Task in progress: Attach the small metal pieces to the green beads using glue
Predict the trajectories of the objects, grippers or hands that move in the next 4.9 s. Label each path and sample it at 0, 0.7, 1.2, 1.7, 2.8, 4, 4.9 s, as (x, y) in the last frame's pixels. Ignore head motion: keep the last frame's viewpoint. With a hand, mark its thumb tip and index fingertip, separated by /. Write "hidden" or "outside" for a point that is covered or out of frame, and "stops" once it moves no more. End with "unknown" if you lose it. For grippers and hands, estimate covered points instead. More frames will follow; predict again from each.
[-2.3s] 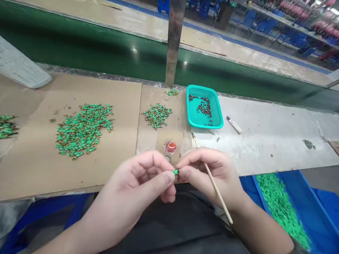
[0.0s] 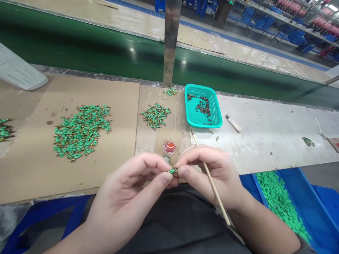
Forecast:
wooden-handled glue brush: (210, 176) (205, 177) (204, 177) (203, 175) (233, 166) (221, 148) (198, 137)
left hand: (172, 173)/(171, 178) (169, 173)/(168, 178) (168, 171)/(170, 177) (168, 169)/(171, 176) (102, 105)/(96, 101) (133, 139)/(125, 139) (160, 158)/(151, 164)
right hand: (174, 169)/(177, 178) (170, 171)/(174, 179) (171, 172)/(174, 179) (174, 170)/(175, 179) (229, 149)/(199, 153) (200, 143)/(191, 140) (185, 138)/(187, 142)

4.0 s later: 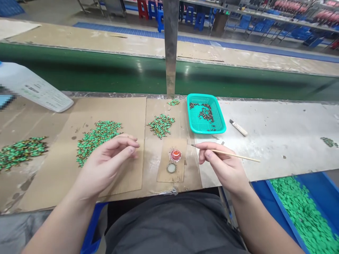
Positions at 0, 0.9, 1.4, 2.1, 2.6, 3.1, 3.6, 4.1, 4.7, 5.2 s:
wooden-handled glue brush: (225, 153) (202, 144) (202, 144) (210, 147) (210, 158) (213, 161) (217, 163) (219, 164) stops
small green bead: hidden (160, 163) (159, 164) (163, 168) (166, 177) (166, 178) (167, 182) (166, 185) stops
left hand: (142, 149)/(135, 149) (166, 166)/(158, 172) (165, 166)/(160, 171) (169, 165)/(162, 174) (170, 175)/(165, 183) (171, 176)/(166, 183) (171, 179)/(167, 186) (171, 181)/(166, 188) stops
right hand: (204, 149)/(195, 147) (189, 145)/(192, 149) (189, 146)/(192, 147) (193, 151)/(197, 152) (187, 169)/(189, 166) (185, 173)/(185, 169) (183, 178)/(184, 173) (184, 181)/(186, 177) stops

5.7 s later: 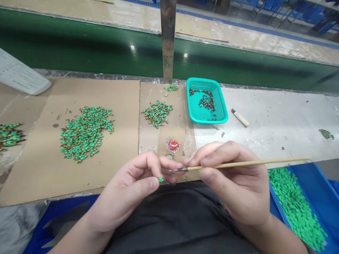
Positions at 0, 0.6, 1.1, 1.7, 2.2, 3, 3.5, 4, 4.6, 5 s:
wooden-handled glue brush: (239, 164) (208, 101) (203, 101) (204, 104) (207, 166) (203, 175) (206, 176) (218, 179) (211, 181) (211, 182)
small green bead: (160, 179) (153, 172) (150, 172) (152, 174) (164, 167) (171, 171) (172, 172) (176, 178) stops
left hand: (163, 177)/(159, 182) (156, 168)/(148, 177) (150, 168)/(147, 175) (154, 168)/(148, 176) (171, 164)/(164, 173) (172, 169)/(165, 181) (175, 170)/(167, 180) (179, 176)/(174, 187) (181, 181)/(173, 189) (179, 180)/(174, 190)
right hand: (194, 174)/(203, 169) (201, 101)/(197, 103) (195, 104)/(195, 103) (197, 109)/(199, 109) (185, 162)/(180, 169) (183, 168)/(170, 171) (185, 167)/(181, 174) (185, 174)/(186, 183) (183, 179)/(182, 190) (180, 181)/(179, 189)

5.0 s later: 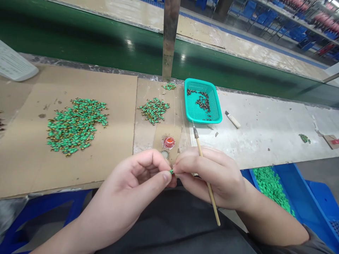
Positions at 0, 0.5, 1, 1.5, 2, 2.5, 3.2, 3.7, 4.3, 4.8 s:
wooden-handled glue brush: (206, 174) (212, 172) (216, 176) (210, 178) (213, 169) (209, 170) (208, 172) (211, 178) (210, 176) (208, 176)
left hand: (175, 172)/(170, 182) (173, 169)/(169, 181) (165, 174)/(170, 181) (163, 176)/(173, 183) (171, 169)/(168, 180) (171, 171)/(167, 185) (167, 172)/(169, 184) (160, 179)/(170, 185) (161, 176)/(170, 185) (163, 177)/(171, 184)
right hand: (177, 173)/(175, 180) (180, 169)/(178, 172) (179, 172)/(181, 178) (178, 174)/(178, 178) (176, 166)/(177, 169) (176, 172)/(179, 178) (175, 174)/(177, 180) (176, 177)/(178, 184) stops

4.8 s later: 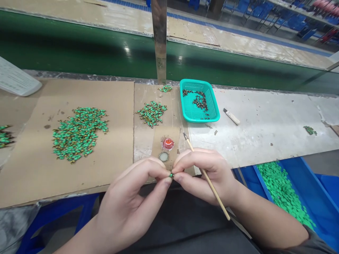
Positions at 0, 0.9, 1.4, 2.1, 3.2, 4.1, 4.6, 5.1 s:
wooden-handled glue brush: (206, 176) (216, 158) (228, 164) (222, 145) (196, 134) (207, 148) (209, 147) (210, 147)
small green bead: hidden hidden hidden (105, 116) (152, 157) (159, 169) (161, 173) (161, 174)
left hand: (164, 178)/(170, 185) (160, 117)/(156, 116) (105, 111)/(101, 107) (108, 110)/(100, 116) (155, 157)/(151, 164) (164, 166)/(157, 175) (166, 170)/(157, 180) (167, 169)/(158, 179)
right hand: (175, 177)/(178, 184) (192, 148)/(191, 155) (216, 148)/(197, 151) (200, 140)/(191, 137) (183, 135)/(186, 138) (181, 161)/(181, 161) (179, 162)/(183, 164) (179, 163)/(183, 165)

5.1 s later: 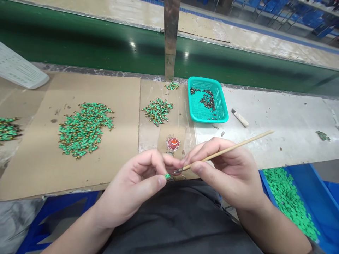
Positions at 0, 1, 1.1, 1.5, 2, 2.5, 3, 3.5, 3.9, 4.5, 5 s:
wooden-handled glue brush: (222, 152) (224, 153) (224, 153) (266, 123) (209, 94) (204, 95) (229, 112) (219, 178) (213, 178) (209, 178) (215, 177)
small green bead: (167, 176) (167, 177) (167, 177) (160, 171) (155, 170) (155, 169) (158, 169) (168, 177) (171, 177) (173, 174) (172, 172)
left hand: (173, 172)/(163, 181) (172, 175)/(163, 181) (172, 174)/(164, 182) (166, 166)/(156, 176) (159, 165)/(150, 174) (157, 162)/(149, 173) (163, 166)/(152, 177) (177, 177)/(167, 185) (180, 178)/(167, 186) (175, 174)/(171, 183) (175, 174)/(168, 185)
right hand: (187, 166)/(191, 169) (188, 166)/(193, 170) (189, 167)/(192, 171) (234, 124)/(231, 127) (200, 97)/(201, 95) (195, 101)/(197, 97) (204, 110)/(201, 110) (179, 172)/(178, 179) (176, 176)/(175, 185) (182, 177)/(173, 188) (179, 171)/(175, 176)

